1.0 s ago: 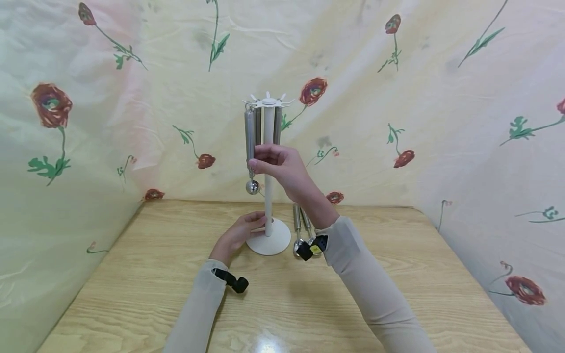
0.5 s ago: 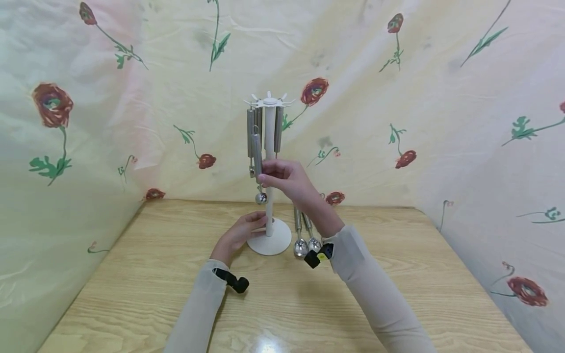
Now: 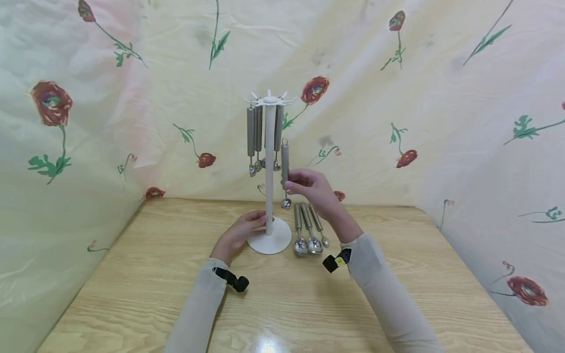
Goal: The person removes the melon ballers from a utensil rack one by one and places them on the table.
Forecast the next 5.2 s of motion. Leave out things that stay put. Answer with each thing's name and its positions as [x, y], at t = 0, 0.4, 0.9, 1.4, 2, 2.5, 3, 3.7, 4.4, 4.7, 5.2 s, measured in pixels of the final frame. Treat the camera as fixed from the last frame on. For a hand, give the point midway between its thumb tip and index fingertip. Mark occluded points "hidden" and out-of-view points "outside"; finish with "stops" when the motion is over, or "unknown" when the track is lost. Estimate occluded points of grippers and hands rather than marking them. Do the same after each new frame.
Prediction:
steel melon baller: [285, 173] [308, 181] [326, 192] [333, 205] [331, 215] [330, 218] [328, 219] [325, 223] stops
right hand: [293, 181] [316, 186] [334, 197] [341, 208] [340, 216] [339, 219] [337, 221] [335, 223] [333, 224] [334, 223] [329, 204]

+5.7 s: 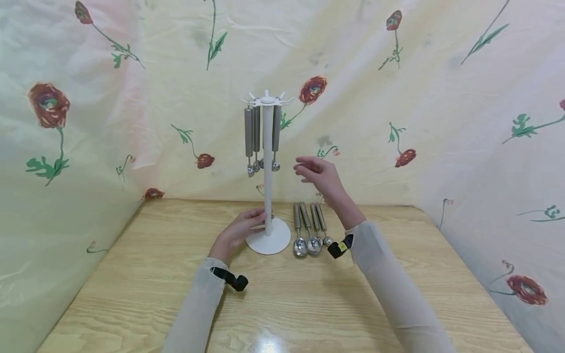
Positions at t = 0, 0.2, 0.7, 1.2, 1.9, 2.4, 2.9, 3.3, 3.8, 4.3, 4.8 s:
steel melon baller: [276, 136] [276, 136] [276, 136] [279, 138] [281, 134] [292, 131] [306, 158] [317, 181] [330, 207] [338, 221] [335, 224]
right hand: [307, 164] [299, 151] [287, 138] [287, 140] [290, 136] [300, 135] [312, 157] [324, 180] [338, 205] [345, 217] [344, 221]

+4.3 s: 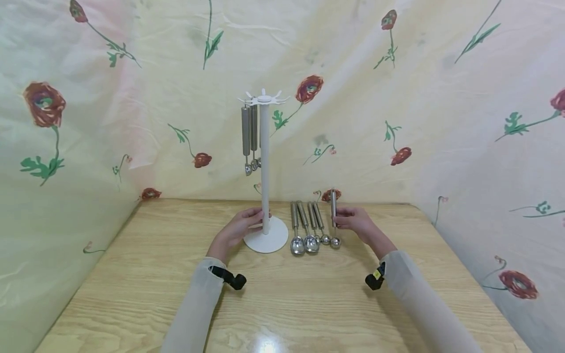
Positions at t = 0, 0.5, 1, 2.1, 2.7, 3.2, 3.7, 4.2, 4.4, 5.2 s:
right hand: [342, 215] [341, 218] [339, 219] [339, 220] [333, 202] [319, 176] [303, 150] [290, 129] [286, 125] [280, 129]

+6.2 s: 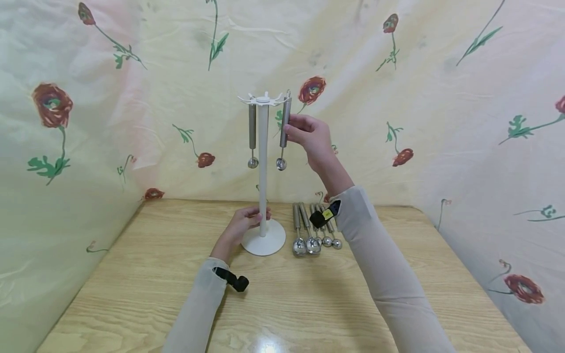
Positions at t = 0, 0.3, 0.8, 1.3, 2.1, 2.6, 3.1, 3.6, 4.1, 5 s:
steel melon baller: [285, 130] [292, 139] [307, 163] [329, 182] [348, 203] [345, 212] [341, 217] [339, 220] stops
right hand: [293, 121] [301, 132] [317, 154] [339, 177] [357, 196] [353, 203] [348, 207] [345, 212] stops

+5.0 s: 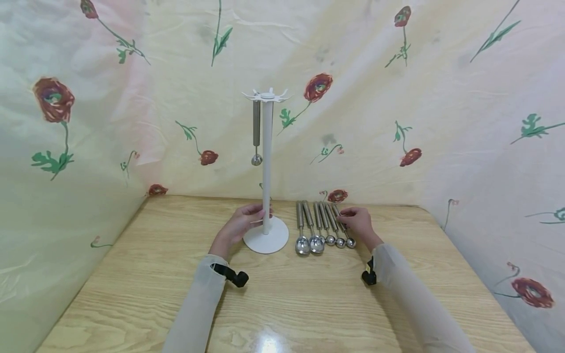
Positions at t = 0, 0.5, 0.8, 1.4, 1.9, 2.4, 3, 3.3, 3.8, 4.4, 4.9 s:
right hand: [348, 216] [350, 214] [350, 211] [340, 197] [324, 161] [304, 132] [295, 125] [295, 125] [295, 123] [296, 122] [305, 117]

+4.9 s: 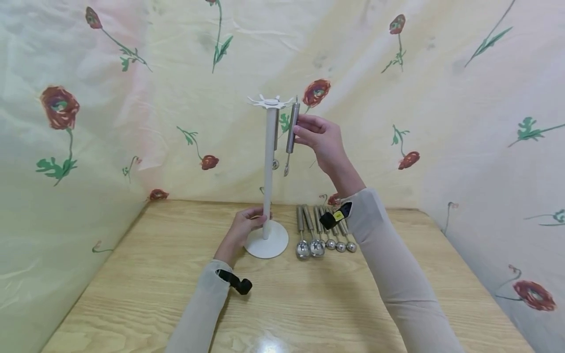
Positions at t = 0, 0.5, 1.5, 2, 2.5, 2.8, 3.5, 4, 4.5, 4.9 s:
steel melon baller: [291, 136] [309, 157] [346, 197] [353, 210] [357, 218] [356, 220] [353, 226] stops
right hand: [304, 122] [318, 144] [355, 186] [361, 199] [364, 206] [363, 207] [358, 213] stops

